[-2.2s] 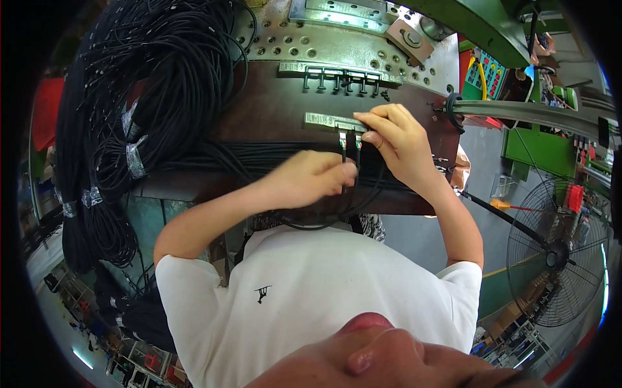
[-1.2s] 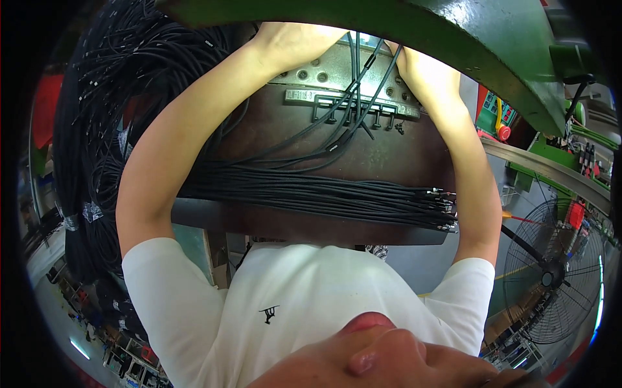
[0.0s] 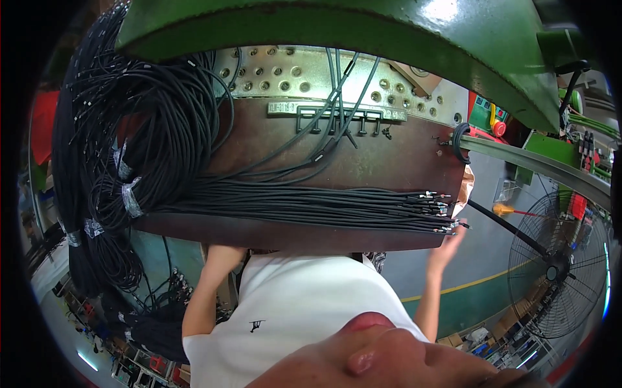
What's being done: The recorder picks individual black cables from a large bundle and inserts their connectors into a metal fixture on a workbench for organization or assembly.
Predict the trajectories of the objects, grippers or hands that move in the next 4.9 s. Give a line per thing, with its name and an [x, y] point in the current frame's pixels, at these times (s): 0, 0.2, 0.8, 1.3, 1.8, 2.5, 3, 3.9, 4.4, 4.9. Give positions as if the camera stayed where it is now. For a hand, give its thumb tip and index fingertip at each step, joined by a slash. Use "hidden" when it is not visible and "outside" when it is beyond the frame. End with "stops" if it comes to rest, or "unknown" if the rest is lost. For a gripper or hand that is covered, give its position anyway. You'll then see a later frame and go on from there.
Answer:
slotted metal fixture bar: [336, 111] [336, 111] [336, 111] [336, 111] [360, 116] [395, 146] [395, 146] [353, 177] [354, 180] [358, 179]
small bunch of black cables: hidden hidden hidden hidden hidden [402, 209] [395, 218] [332, 217] [328, 217] [344, 224]
black plastic comb-shaped runner: [338, 119] [338, 119] [338, 119] [338, 119] [361, 118] hidden hidden hidden hidden hidden
left hand: [248, 242]/[246, 236] [238, 226]/[237, 218] [238, 214]/[238, 204] [340, 283]/[354, 243] [251, 198]/[252, 171] [398, 223]/[383, 217] [392, 229]/[393, 224] [332, 204]/[337, 213] [321, 215]/[336, 221] [333, 216]/[344, 223]
right hand: [441, 230]/[455, 219] [402, 223]/[409, 212] [402, 216]/[408, 206] [425, 163]/[437, 137] [397, 119]/[408, 115] [460, 232]/[469, 226] [393, 211]/[379, 211] [371, 181]/[360, 167] [357, 191]/[350, 180] [372, 177]/[368, 175]

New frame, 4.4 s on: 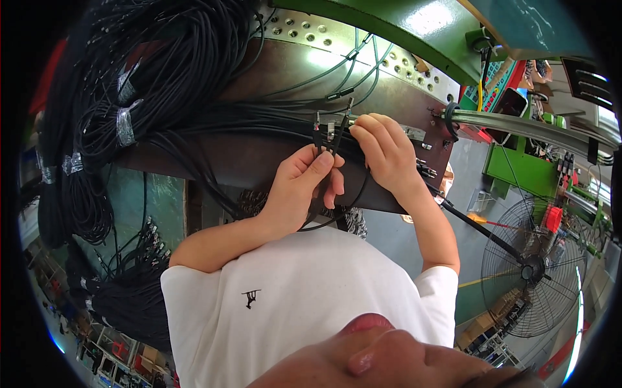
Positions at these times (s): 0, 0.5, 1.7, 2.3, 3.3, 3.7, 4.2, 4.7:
slotted metal fixture bar: [362, 124] [367, 123] [371, 122] [377, 123] [386, 121] [377, 120] stops
slotted metal fixture bar: hidden hidden hidden hidden hidden hidden [380, 16] [351, 75]
small bunch of black cables: [355, 66] [355, 66] [355, 66] [355, 66] [355, 66] [366, 51] [357, 75] hidden
small bunch of black cables: [328, 163] [344, 172] [364, 171] [372, 170] stops
black plastic comb-shaped runner: hidden hidden hidden hidden hidden hidden [381, 27] [354, 84]
left hand: [326, 153]/[339, 164] [339, 154]/[346, 166] [346, 143]/[359, 163] [370, 133]/[383, 154] [340, 91]/[343, 103] [376, 18]/[388, 36] [372, 45]/[387, 70] [127, 31]/[160, 42]
right hand: [359, 142]/[357, 127] [374, 130]/[374, 123] [389, 134]/[399, 132] [389, 138]/[395, 133] [402, 144]/[407, 136] [418, 81]/[419, 61] [396, 22]/[396, 19] [379, 99]/[387, 80]

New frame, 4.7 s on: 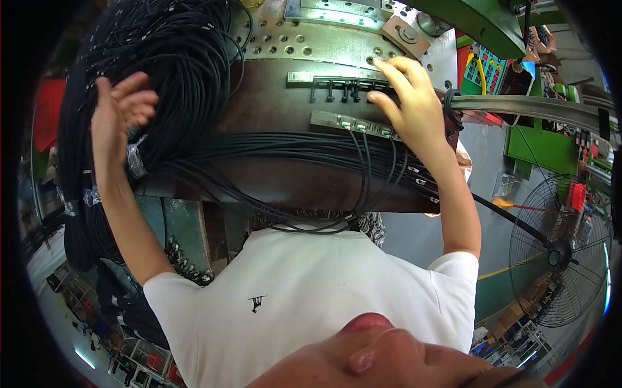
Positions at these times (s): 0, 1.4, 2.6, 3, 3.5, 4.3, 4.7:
slotted metal fixture bar: [340, 81] [349, 84] [349, 84] [349, 84] [349, 84] [356, 84] [366, 90]
small bunch of black cables: [371, 179] [351, 70] [315, 78] stops
black plastic comb-shaped runner: [344, 89] [354, 97] [354, 97] [354, 97] [354, 97] [359, 97] hidden
left hand: [120, 77]/[154, 79] [322, 14]/[322, 9] [243, 206]/[239, 196] [235, 191]/[234, 183] [251, 198]/[247, 185] [308, 160]/[323, 142] [324, 172]/[342, 159]
right hand: [373, 101]/[377, 80] [374, 22]/[378, 14] [436, 208]/[449, 197] [397, 201]/[401, 191] [403, 206]/[406, 200] [375, 111]/[391, 83] [418, 209]/[432, 200]

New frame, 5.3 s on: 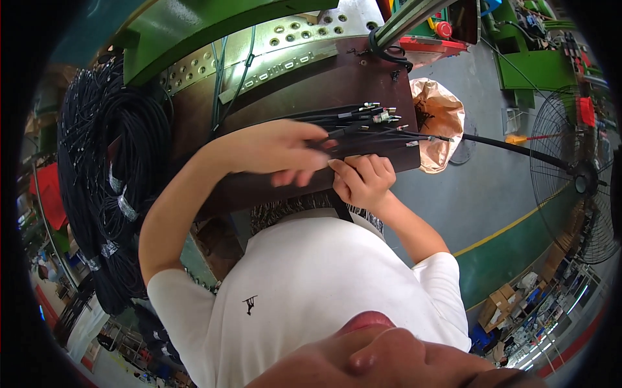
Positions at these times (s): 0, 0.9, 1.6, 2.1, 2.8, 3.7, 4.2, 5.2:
slotted metal fixture bar: [279, 70] [272, 110] [263, 116] [261, 119] [262, 113] [269, 113] stops
small bunch of black cables: [228, 82] [228, 82] [228, 82] [228, 82] [228, 82] [228, 82] [228, 82] [143, 163]
small bunch of black cables: [328, 155] [269, 163] [250, 179] [267, 178] [258, 167] [267, 147] [263, 160] [263, 160]
left hand: [325, 161]/[328, 156] [278, 173]/[291, 171] [258, 185]/[272, 186] [263, 171]/[280, 177] [250, 142]/[275, 131] [291, 167]/[287, 155] [221, 27]/[233, 26] [95, 135]/[103, 156]
right hand: [343, 170]/[337, 161] [305, 106]/[299, 92] [275, 122]/[257, 121] [284, 108]/[278, 101] [312, 114]/[296, 103] [327, 98]/[329, 89] [319, 76]/[309, 63] [211, 67]/[227, 65]

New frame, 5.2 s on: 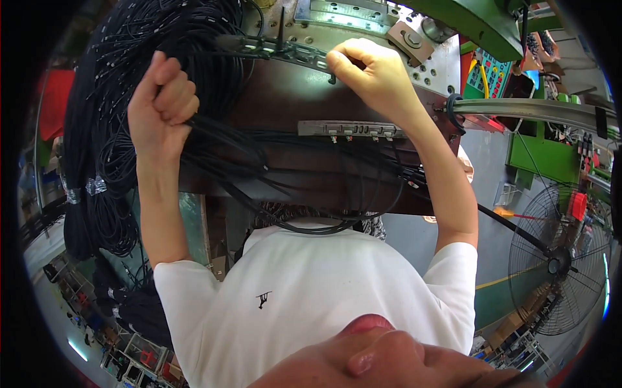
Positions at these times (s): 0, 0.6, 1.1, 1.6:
slotted metal fixture bar: [277, 50] [329, 71] [342, 68] [342, 68]
slotted metal fixture bar: [352, 129] [352, 129] [337, 6] hidden
small bunch of black cables: [362, 179] [362, 179] [330, 77] [342, 66]
black plastic comb-shaped runner: [282, 48] [326, 87] stops
left hand: [156, 52]/[157, 81] [108, 68]/[119, 78] [345, 43]/[364, 73] [330, 9]/[327, 6]
right hand: [327, 56]/[333, 60] [369, 102]/[374, 74] [359, 26]/[352, 13] [385, 20]/[377, 10]

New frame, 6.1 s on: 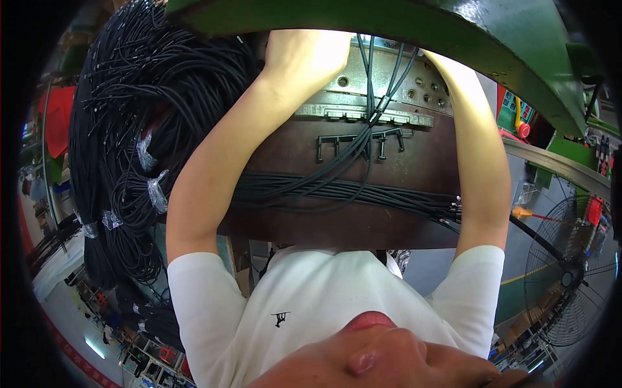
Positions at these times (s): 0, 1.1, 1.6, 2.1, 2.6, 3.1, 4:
small bunch of black cables: [373, 107] [361, 107] [356, 110] [361, 112] [353, 114] [361, 107] [374, 99]
left hand: [341, 33]/[333, 33] [310, 25]/[302, 26] [313, 32]/[306, 23] [315, 29]/[314, 25] [320, 27]/[320, 24] [321, 24]/[319, 23] [264, 217]/[262, 207]

